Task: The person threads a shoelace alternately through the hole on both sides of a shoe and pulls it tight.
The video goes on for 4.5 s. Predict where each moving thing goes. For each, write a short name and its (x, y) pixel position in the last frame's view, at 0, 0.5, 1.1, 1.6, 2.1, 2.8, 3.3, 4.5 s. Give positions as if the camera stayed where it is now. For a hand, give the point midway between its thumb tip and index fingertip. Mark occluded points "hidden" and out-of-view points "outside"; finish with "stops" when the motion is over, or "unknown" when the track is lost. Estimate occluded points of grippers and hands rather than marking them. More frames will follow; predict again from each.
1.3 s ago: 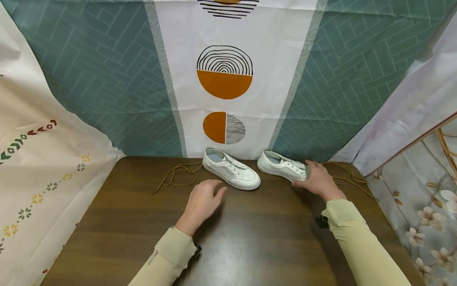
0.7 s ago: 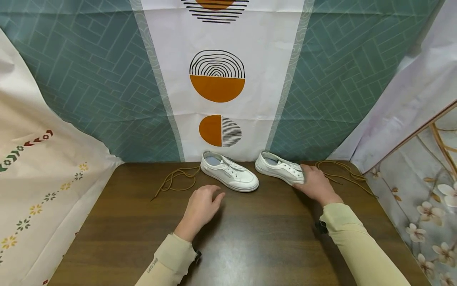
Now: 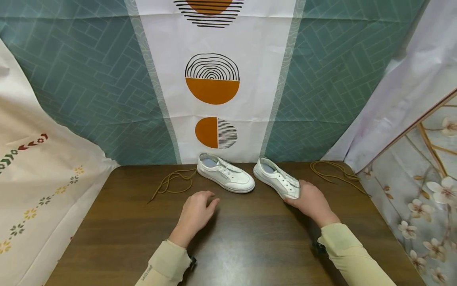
brown shoelace: (337, 174) (337, 174) (337, 174) (336, 170) (330, 170) (259, 176) (246, 204) (238, 209)
left hand: (214, 198) (212, 198) (218, 195) (219, 195) (221, 197) (234, 186) (242, 199) (234, 189)
right hand: (289, 193) (290, 197) (308, 166) (315, 180) (318, 188) (257, 178) (236, 199) (248, 192)

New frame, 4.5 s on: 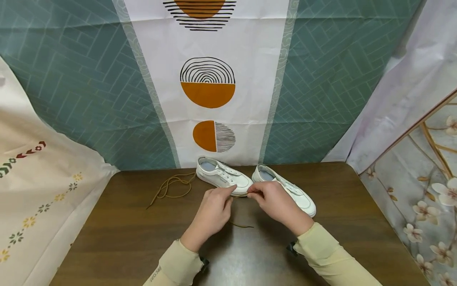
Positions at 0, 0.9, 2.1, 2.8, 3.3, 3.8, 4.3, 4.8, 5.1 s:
white sneaker: (287, 190) (287, 190) (274, 194) (272, 193) stops
brown shoelace: (235, 214) (208, 216) (214, 215) stops
left hand: (232, 193) (247, 199) (262, 203) (270, 204) (270, 204) (269, 206) (273, 204) (273, 203) (274, 198)
right hand: (246, 196) (254, 197) (277, 201) (277, 201) (276, 205) (276, 205) (279, 199) (280, 199) (280, 195)

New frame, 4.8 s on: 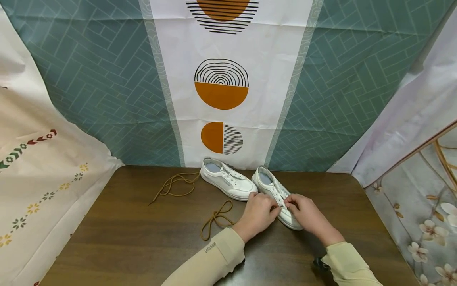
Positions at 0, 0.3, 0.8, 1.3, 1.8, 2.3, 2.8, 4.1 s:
brown shoelace: (218, 218) (218, 218) (232, 214) (238, 213) (265, 223) (271, 215) (272, 218) (273, 230)
left hand: (277, 209) (278, 204) (286, 199) (281, 195) (270, 182) (252, 167) (276, 187) (286, 200)
right hand: (284, 205) (285, 201) (287, 191) (289, 199) (289, 202) stops

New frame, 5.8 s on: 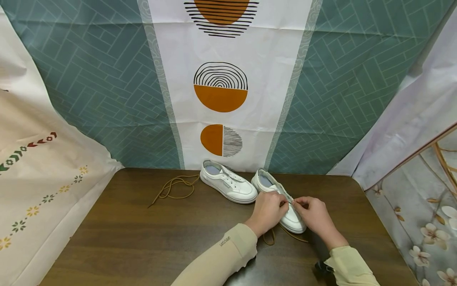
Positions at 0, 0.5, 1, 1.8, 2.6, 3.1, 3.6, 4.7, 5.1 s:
brown shoelace: (273, 234) (272, 234) (273, 236) (272, 235) (271, 222) (272, 222) (281, 212) (278, 216) (278, 216)
left hand: (285, 203) (288, 205) (288, 203) (288, 204) (265, 191) stops
right hand: (292, 203) (291, 203) (292, 202) (294, 200) (298, 188) (295, 206) (308, 189) (304, 196) (307, 190)

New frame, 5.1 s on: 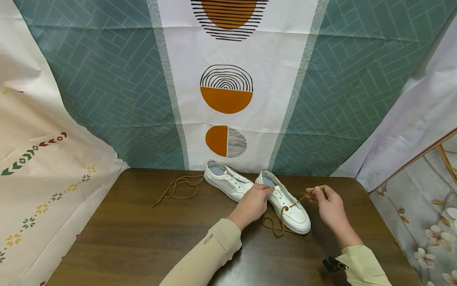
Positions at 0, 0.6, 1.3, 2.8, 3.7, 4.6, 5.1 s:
left hand: (269, 191) (270, 193) (267, 195) (284, 213) (259, 221) (256, 206) (274, 193)
right hand: (311, 190) (311, 194) (311, 194) (316, 189) (322, 188) (324, 182) (291, 188)

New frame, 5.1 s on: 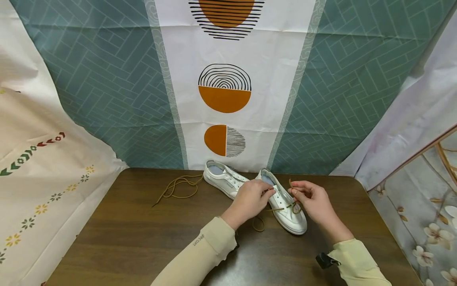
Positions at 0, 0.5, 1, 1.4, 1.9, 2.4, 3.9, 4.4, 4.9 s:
left hand: (273, 192) (277, 196) (274, 187) (266, 184) (272, 203) (272, 205) (273, 194) stops
right hand: (290, 187) (279, 195) (277, 199) (284, 194) (285, 206) (282, 204) (290, 192) (301, 182) (292, 184)

